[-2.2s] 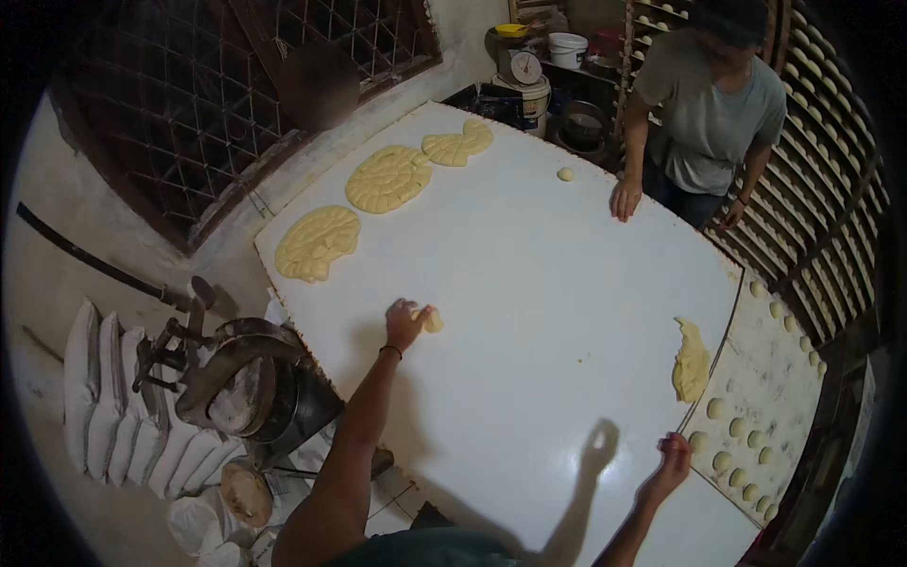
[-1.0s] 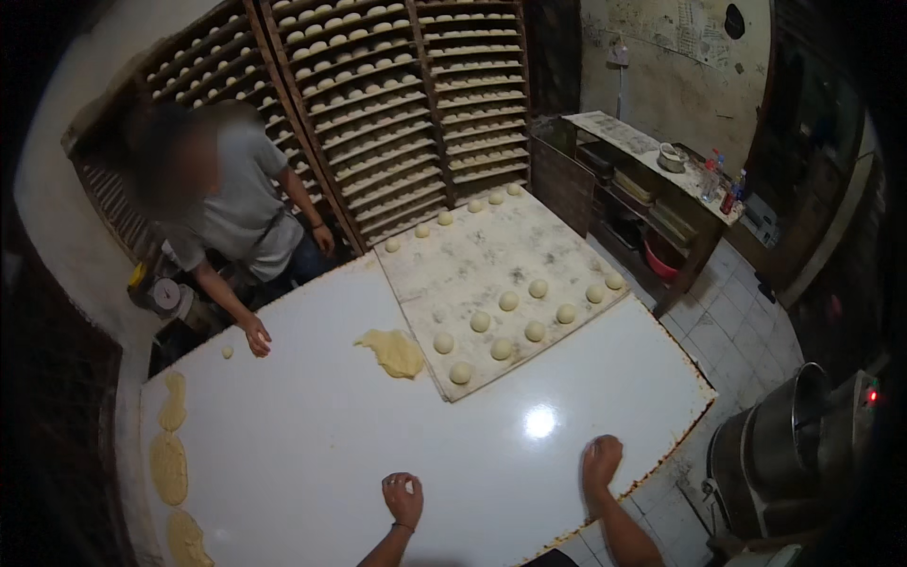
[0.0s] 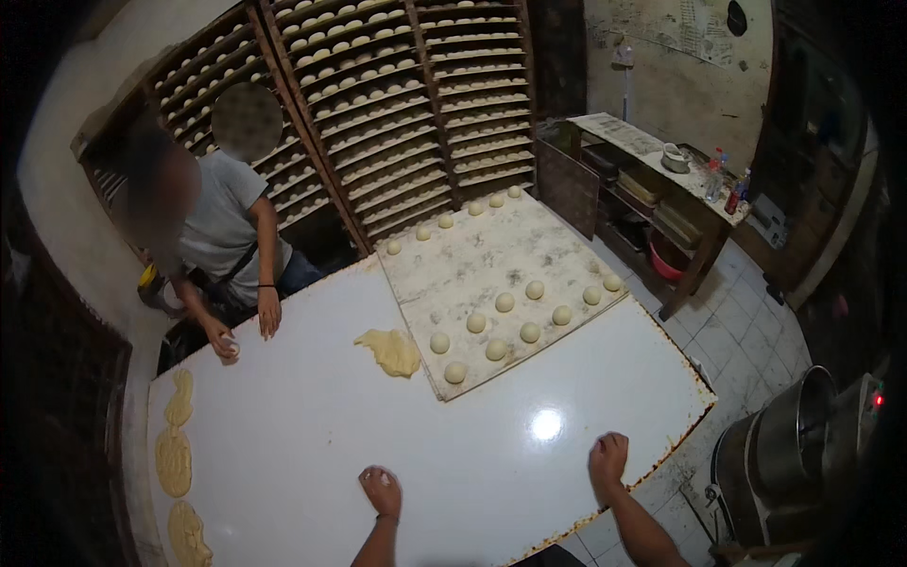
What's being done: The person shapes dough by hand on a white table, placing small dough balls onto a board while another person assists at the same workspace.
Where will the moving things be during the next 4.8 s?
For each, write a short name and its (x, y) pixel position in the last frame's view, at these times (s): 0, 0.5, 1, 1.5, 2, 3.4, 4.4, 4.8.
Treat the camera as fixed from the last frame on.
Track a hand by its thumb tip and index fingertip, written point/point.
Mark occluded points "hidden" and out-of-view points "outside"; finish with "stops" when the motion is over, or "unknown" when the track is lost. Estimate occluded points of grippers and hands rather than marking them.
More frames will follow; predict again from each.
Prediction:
small dough ball: (607, 452) (567, 497) (590, 472) (627, 404) (591, 248) hidden hidden (584, 261)
small dough ball: (380, 481) (402, 515) (358, 486) (375, 506) (513, 302) hidden hidden (561, 274)
small dough ball: hidden hidden hidden hidden hidden hidden (348, 525) (607, 507)
small dough ball: hidden hidden hidden hidden hidden (216, 561) (349, 558) (442, 525)
left hand: (388, 476)/(389, 477) (412, 506)/(412, 509) (367, 479)/(367, 481) (382, 497)/(367, 495) (514, 319)/(503, 304) (220, 555)/(214, 565) (352, 563)/(346, 547) (434, 523)/(434, 515)
right hand: (597, 446)/(599, 447) (560, 489)/(562, 488) (582, 463)/(582, 464) (636, 406)/(627, 401) (584, 276)/(581, 255) (387, 415)/(395, 415) (346, 513)/(347, 512) (622, 497)/(612, 483)

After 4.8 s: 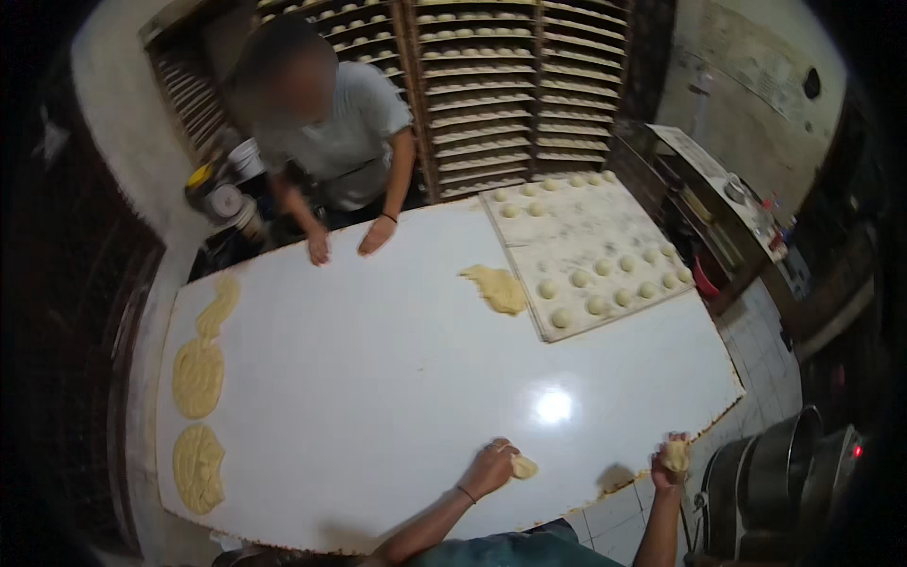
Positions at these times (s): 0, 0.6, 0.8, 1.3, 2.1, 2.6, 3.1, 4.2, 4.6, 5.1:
small dough ball: (676, 455) (630, 465) (652, 418) (645, 459) (654, 442) (615, 466) (632, 445) (553, 242) stops
small dough ball: (522, 466) (505, 475) (496, 420) (480, 462) (442, 428) (469, 466) (419, 428) (430, 398) (527, 246) hidden
left hand: (514, 464)/(516, 456) (514, 473)/(509, 472) (503, 421)/(501, 422) (489, 464)/(489, 464) (445, 420)/(446, 421) (475, 458)/(470, 458) (428, 422)/(426, 423) (429, 394)/(415, 393) (523, 254)/(520, 238) (371, 509)/(365, 506)
right hand: (688, 446)/(683, 433) (618, 462)/(621, 457) (648, 411)/(650, 410) (635, 452)/(638, 453) (648, 433)/(647, 434) (610, 456)/(613, 459) (628, 438)/(629, 436) (568, 260)/(578, 238) (658, 357)/(653, 360) (554, 341)/(550, 341)

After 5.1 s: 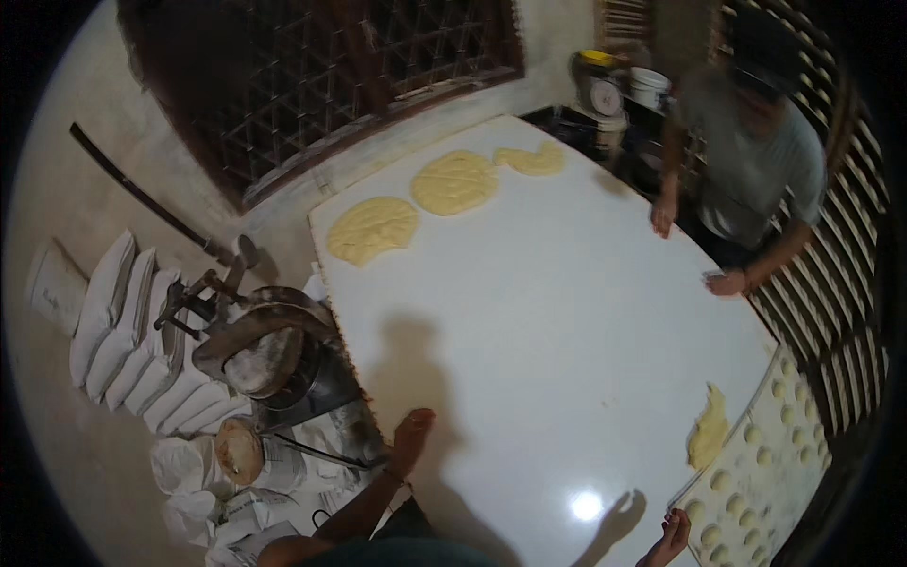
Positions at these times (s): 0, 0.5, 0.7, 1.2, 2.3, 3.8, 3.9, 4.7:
small dough ball: hidden hidden (356, 264) (451, 449) (585, 508) (550, 450) (564, 447) (550, 465)
left hand: (432, 420)/(432, 413) (369, 266)/(358, 267) (370, 264)/(357, 263) (442, 452)/(481, 426) (587, 511)/(587, 505) (556, 460)/(553, 459) (569, 456)/(565, 456) (558, 460)/(557, 459)
right hand: (674, 516)/(672, 511) (593, 459)/(596, 453) (592, 473)/(597, 468) (494, 467)/(511, 455) outside outside outside outside

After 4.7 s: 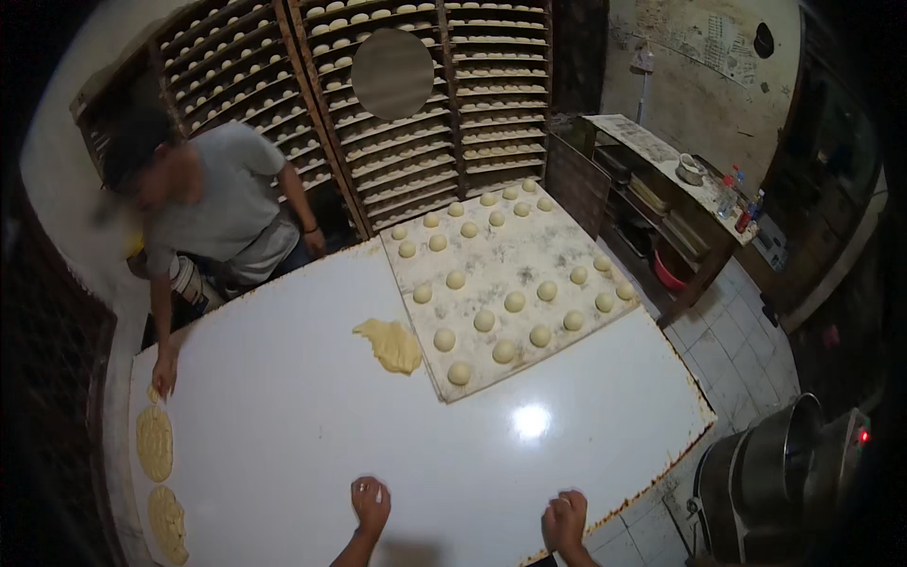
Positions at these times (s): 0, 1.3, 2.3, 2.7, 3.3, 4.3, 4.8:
small dough ball: (563, 509) (522, 251) stops
small dough ball: (373, 493) (492, 262) stops
small dough ball: hidden hidden hidden hidden (691, 501) (572, 474) (605, 481)
small dough ball: hidden hidden (175, 508) (222, 518) (422, 519) (439, 493) (372, 494)
left hand: (378, 483)/(375, 484) (459, 343)/(440, 325) (186, 499)/(179, 499) (235, 517)/(236, 516) (448, 531)/(443, 520) (441, 490)/(437, 490) (393, 487)/(391, 487)
right hand: (559, 507)/(565, 501) (621, 403)/(619, 396) (341, 475)/(349, 467) (338, 509)/(342, 497) (664, 495)/(678, 485) (567, 469)/(568, 469) (596, 471)/(597, 471)

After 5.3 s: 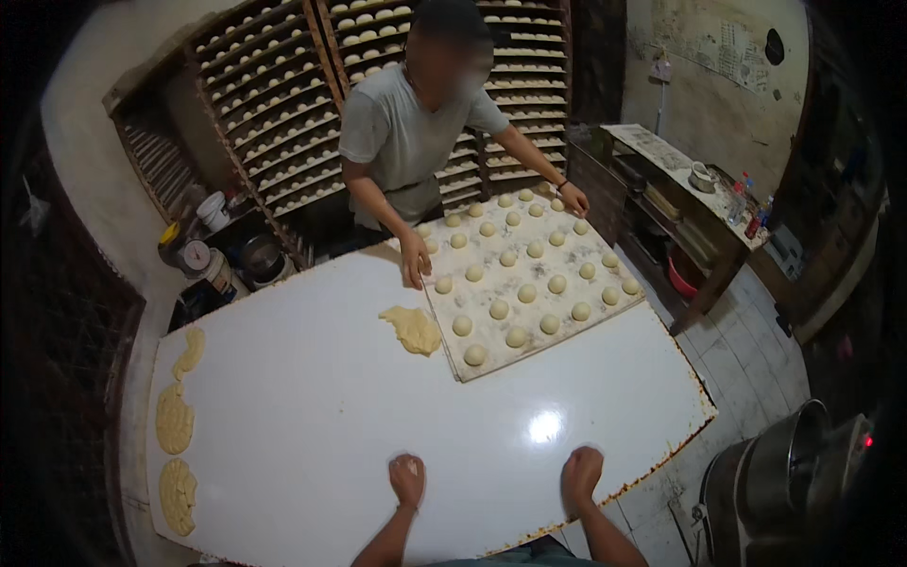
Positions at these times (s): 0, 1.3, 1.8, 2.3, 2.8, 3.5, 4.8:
small dough ball: (581, 466) (569, 462) (513, 338) stops
small dough ball: (410, 468) (353, 490) (417, 419) (469, 358) stops
small dough ball: hidden hidden hidden hidden hidden (233, 509) (448, 499)
left hand: (412, 466)/(410, 467) (360, 487)/(358, 487) (426, 423)/(413, 414) (451, 429)/(428, 407) (243, 514)/(240, 515) (240, 505)/(232, 506) (459, 488)/(451, 474)
right hand: (577, 462)/(578, 463) (580, 452)/(574, 449) (515, 354)/(517, 329) (575, 413)/(575, 403) (403, 447)/(403, 446) (342, 463)/(346, 463) (600, 481)/(612, 471)

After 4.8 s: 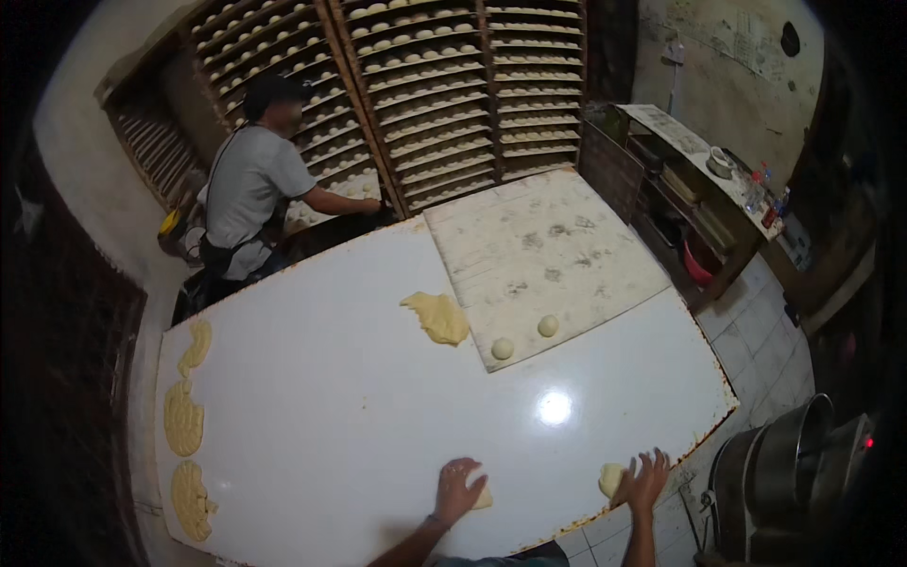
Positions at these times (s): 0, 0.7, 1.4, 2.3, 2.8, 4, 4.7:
small dough ball: (612, 481) (623, 431) (611, 451) (618, 458) (581, 501) (602, 303) (602, 303)
small dough ball: (479, 495) (464, 448) (457, 465) (416, 443) (418, 481) (433, 423) (568, 316)
left hand: (490, 483)/(481, 469) (479, 443)/(474, 444) (465, 456)/(463, 459) (424, 436)/(422, 439) (432, 479)/(426, 483) (428, 413)/(419, 411) (525, 432)/(516, 415)
right hand: (628, 471)/(640, 461) (613, 427)/(615, 426) (607, 444)/(606, 444) (613, 449)/(613, 450) (571, 493)/(573, 492) (616, 321)/(627, 294) (634, 360)/(630, 358)

